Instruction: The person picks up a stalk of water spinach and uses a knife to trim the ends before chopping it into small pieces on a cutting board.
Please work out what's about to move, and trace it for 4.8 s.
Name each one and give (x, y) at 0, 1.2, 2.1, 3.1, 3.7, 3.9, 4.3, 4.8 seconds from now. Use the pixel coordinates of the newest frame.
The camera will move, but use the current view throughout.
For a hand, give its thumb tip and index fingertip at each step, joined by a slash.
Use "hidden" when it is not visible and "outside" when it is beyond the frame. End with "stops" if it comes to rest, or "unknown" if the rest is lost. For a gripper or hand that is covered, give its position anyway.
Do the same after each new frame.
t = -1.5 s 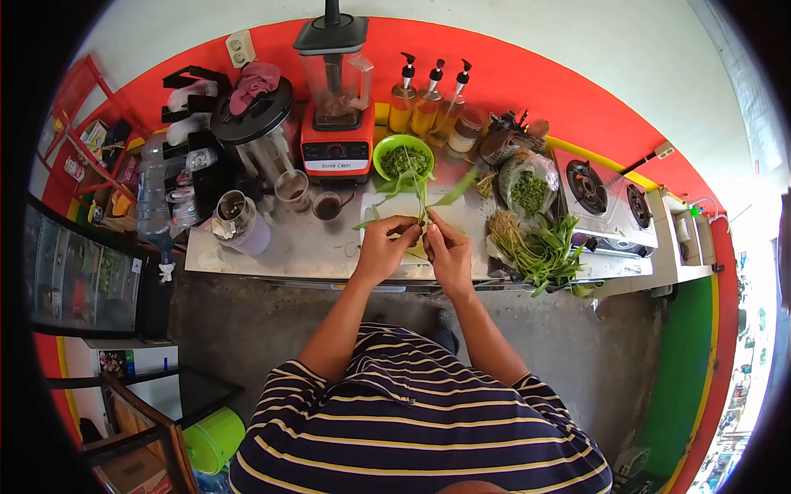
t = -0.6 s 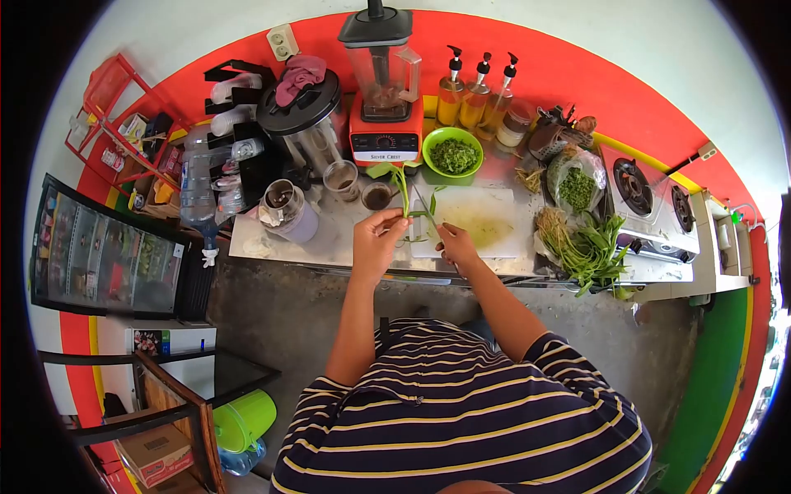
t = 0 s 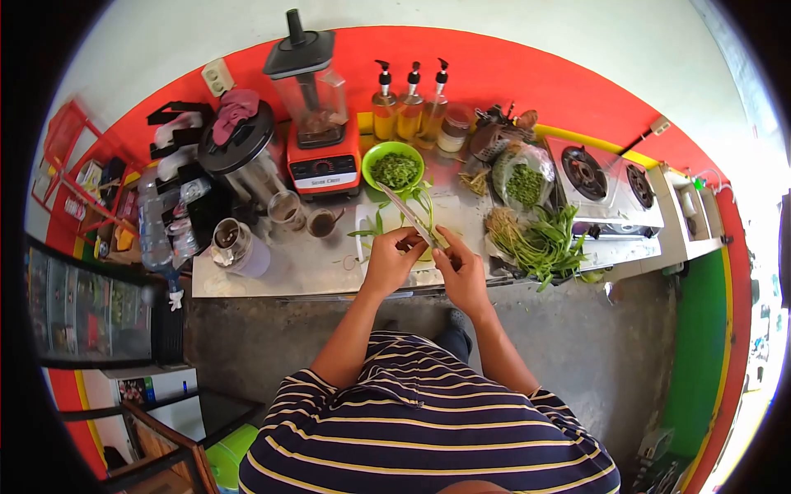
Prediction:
kitchen knife with dark handle: (413, 219) (397, 224) (402, 235) (437, 231) (450, 231) (435, 234) (437, 203) (378, 236)
water spinach stalk: (421, 212) (402, 206) (334, 219) (375, 219) (452, 238) (444, 239) (355, 247) (330, 258)
left hand: (426, 242)/(427, 233) (410, 241)/(412, 234) (337, 243)/(336, 233) (374, 236)/(379, 232) (435, 249)/(439, 247) (425, 252)/(427, 249) (358, 248)/(362, 247) (328, 259)/(333, 254)
right hand: (435, 249)/(440, 227) (418, 248)/(422, 228) (405, 232)/(399, 235) (450, 235)/(437, 233) (464, 246)/(450, 238) (447, 247)/(441, 250) (438, 204)/(433, 213) (382, 227)/(381, 237)

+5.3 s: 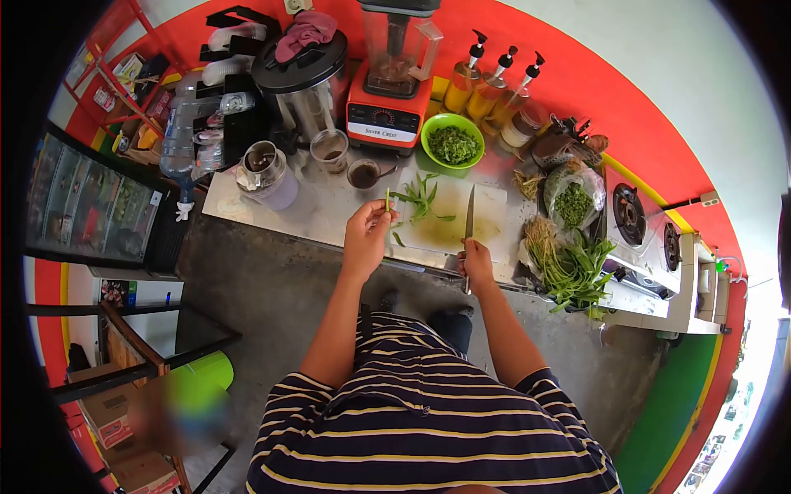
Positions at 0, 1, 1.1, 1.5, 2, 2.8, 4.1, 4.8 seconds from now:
kitchen knife with dark handle: (470, 231) (427, 212) (428, 202) (424, 181) (438, 194) (477, 212) (469, 231) (508, 192)
water spinach stalk: (388, 205) (412, 205) (414, 205) (404, 199) (372, 187) (422, 198) (451, 228) (470, 195)
left hand: (388, 211)/(392, 203) (406, 200)/(409, 197) (409, 201)/(411, 197) (399, 193)/(404, 192) (350, 175)/(355, 171) (416, 191)/(418, 189) (441, 219)/(444, 216) (471, 197)/(476, 192)
right hand: (466, 234)/(458, 238) (441, 231)/(448, 206) (443, 226)/(452, 201) (438, 209)/(437, 191) (444, 197)/(432, 200) (481, 215)/(467, 219) (472, 253)/(478, 263) (490, 216)/(486, 228)

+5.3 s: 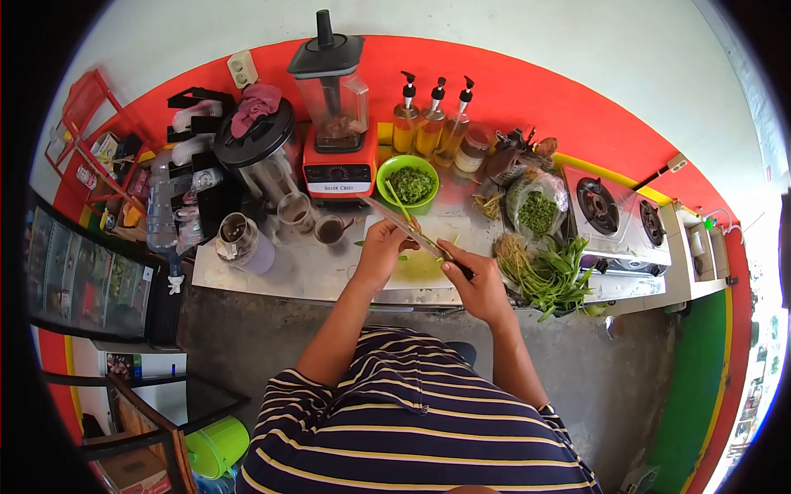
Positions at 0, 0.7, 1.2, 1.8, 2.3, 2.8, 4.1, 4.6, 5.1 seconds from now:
kitchen knife with dark handle: (414, 235) (386, 244) (391, 250) (389, 246) (384, 241) (382, 246) (385, 241) (386, 244) (389, 247)
water spinach stalk: (402, 207) (386, 213) (396, 222) (397, 225) (397, 226) (400, 229) (402, 231) (404, 234) (407, 242)
left hand: (408, 220)/(417, 226) (389, 219)/(398, 224) (402, 228)/(409, 231) (400, 235)/(407, 231) (397, 227)/(401, 223) (399, 229)/(402, 230) (400, 236)/(401, 230) (402, 242)/(404, 233) (405, 246)/(406, 240)
right hand: (446, 261)/(446, 240) (422, 266)/(416, 240) (428, 273)/(423, 247) (427, 271)/(424, 243) (421, 266)/(417, 238) (415, 271)/(414, 240) (419, 266)/(416, 236) (420, 270)/(417, 240) (423, 274)/(419, 244)

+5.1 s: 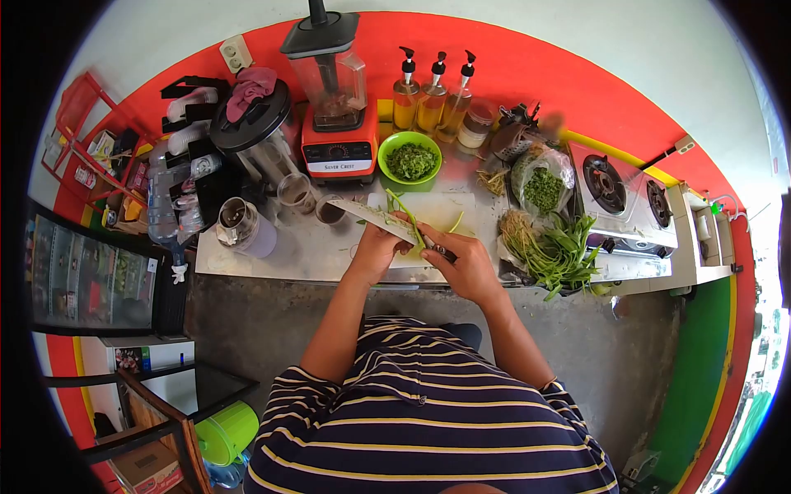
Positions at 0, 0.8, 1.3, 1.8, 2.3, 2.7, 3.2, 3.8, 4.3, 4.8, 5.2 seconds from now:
kitchen knife with dark handle: (391, 226) (383, 229) (377, 221) (375, 223) (375, 227) (381, 217) (398, 208) (444, 225) (460, 236) (491, 256) (511, 268)
water spinach stalk: (409, 220) (405, 224) (399, 222) (403, 231) (412, 236) (418, 234) (426, 240) (441, 241) (407, 228) hidden hidden
left hand: (407, 224)/(408, 217) (407, 234)/(415, 233) (391, 222)/(396, 215) (397, 225)/(404, 221) (403, 235)/(409, 229) (403, 236)/(411, 228) (434, 233)/(432, 224) (434, 244)/(436, 248) (409, 230)/(405, 230) (429, 234)/(424, 215) (452, 234)/(451, 225)
right hand: (426, 253)/(421, 221) (418, 251)/(411, 218) (410, 248)/(405, 217) (410, 253)/(406, 220) (410, 255)/(409, 220) (413, 247)/(415, 213) (437, 251)/(431, 210) (457, 256)/(463, 228) (472, 269)/(481, 247) (493, 286)/(505, 269) (512, 296)/(523, 282)

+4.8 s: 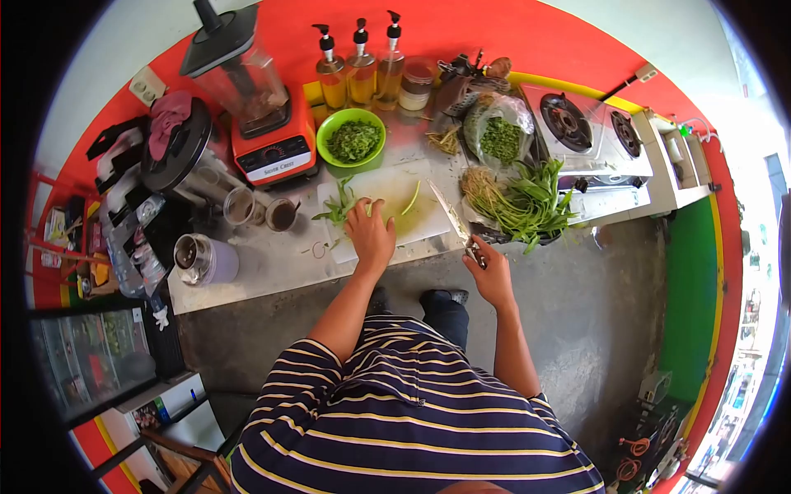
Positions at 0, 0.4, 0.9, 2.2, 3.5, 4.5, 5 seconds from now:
kitchen knife with dark handle: (457, 225) (481, 234) (490, 185) (406, 218) (387, 234) (385, 225) (408, 227)
cut piece of water spinach stem: (412, 199) (417, 193) (455, 208) (402, 182) (395, 197) (399, 197) (432, 204)
left hand: (388, 215)/(378, 197) (413, 207)/(409, 198) (431, 211)/(435, 203) (401, 180)/(410, 169) (392, 190)/(402, 172) (395, 191)/(405, 175) (420, 190)/(428, 191)
right hand: (466, 256)/(475, 235) (488, 264)/(497, 245) (480, 230)/(481, 218) (436, 240)/(437, 205) (429, 256)/(421, 219) (423, 249)/(418, 212) (447, 252)/(444, 220)

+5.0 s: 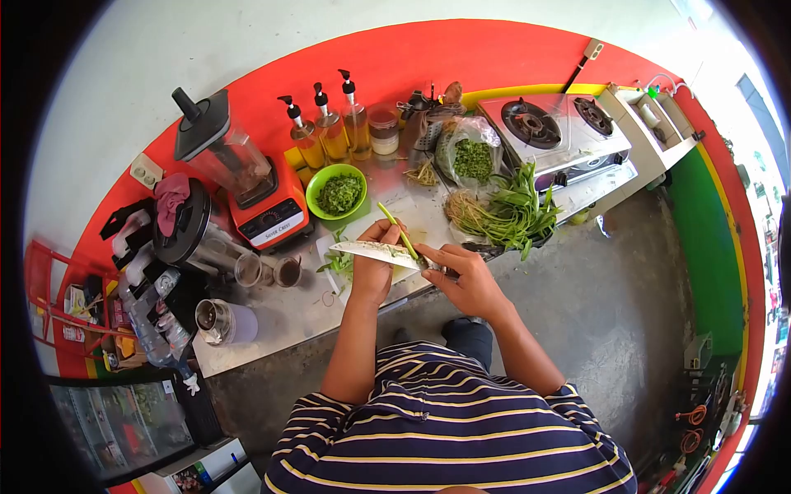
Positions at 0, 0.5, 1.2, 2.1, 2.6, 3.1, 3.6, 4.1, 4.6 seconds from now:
kitchen knife with dark handle: (388, 256) (398, 254) (380, 251) (389, 242) (389, 246) (377, 261) (364, 234) (358, 230) (368, 197)
cut piece of water spinach stem: (398, 230) (411, 237) (399, 239) (418, 245) (428, 254) (418, 262) (393, 245) (377, 230) (367, 242)
left hand: (394, 223)/(402, 222) (400, 222)/(408, 223) (386, 226)/(394, 225) (397, 226)/(401, 223) (398, 228)/(401, 223) (393, 230)/(401, 229) (371, 237)/(383, 232) (382, 237)/(381, 240) (373, 248)/(369, 252)
right hand: (428, 271)/(418, 243) (433, 271)/(425, 242) (417, 267)/(404, 236) (423, 260)/(414, 229) (426, 263)/(416, 232) (415, 270)/(405, 234) (400, 247)/(386, 218) (390, 234)/(372, 210) (390, 203)/(384, 182)

